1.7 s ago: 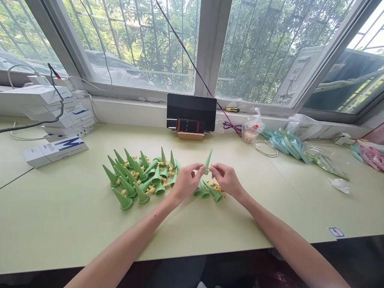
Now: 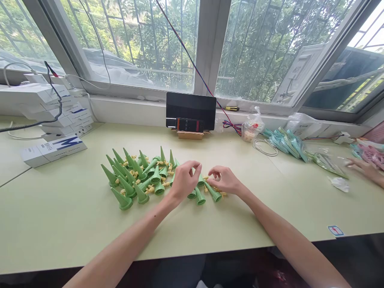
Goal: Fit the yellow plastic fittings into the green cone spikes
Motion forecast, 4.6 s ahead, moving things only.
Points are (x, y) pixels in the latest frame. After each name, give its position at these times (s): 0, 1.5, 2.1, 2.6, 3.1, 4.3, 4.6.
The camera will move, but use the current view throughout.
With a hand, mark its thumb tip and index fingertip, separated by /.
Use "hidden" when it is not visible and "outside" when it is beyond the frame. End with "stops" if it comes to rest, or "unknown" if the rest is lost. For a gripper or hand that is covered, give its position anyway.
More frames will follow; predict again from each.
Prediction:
green cone spike: (200, 180) (200, 180) (200, 180) (200, 180) (200, 180) (200, 174) (199, 167)
yellow plastic fitting: (207, 178) (209, 171) (208, 169) (209, 170) (210, 169) (212, 166) (211, 166)
left hand: (202, 166)/(202, 170) (210, 178)/(209, 176) (205, 172)/(207, 175) (206, 171)/(207, 176) (204, 170)/(204, 174) (204, 176)/(203, 174) (203, 169)/(200, 167)
right hand: (209, 181)/(209, 178) (209, 170)/(213, 174) (211, 167)/(209, 169) (211, 167)/(211, 175) (212, 165)/(213, 174) (213, 163)/(215, 170) (214, 163)/(215, 168)

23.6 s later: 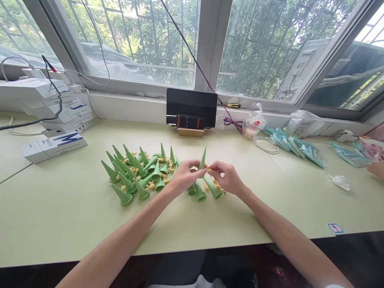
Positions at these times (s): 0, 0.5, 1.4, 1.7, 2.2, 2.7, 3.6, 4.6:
green cone spike: (202, 160) (203, 160) (203, 161) (204, 161) (204, 162) (203, 161) (184, 146) (164, 160)
yellow plastic fitting: (208, 169) (208, 169) (208, 169) (209, 169) (208, 170) (209, 169) (190, 151) (169, 164)
left hand: (208, 170)/(209, 170) (209, 171)/(208, 173) (209, 171)/(209, 173) (208, 170)/(208, 174) (209, 170)/(207, 175) (208, 169)/(208, 172) (189, 152)/(186, 154) (167, 163)/(164, 158)
right hand: (209, 171)/(209, 173) (209, 171)/(211, 174) (210, 171)/(212, 175) (210, 170)/(212, 175) (210, 170)/(212, 175) (210, 169)/(211, 174) (215, 161)/(225, 168) (214, 159)/(224, 168)

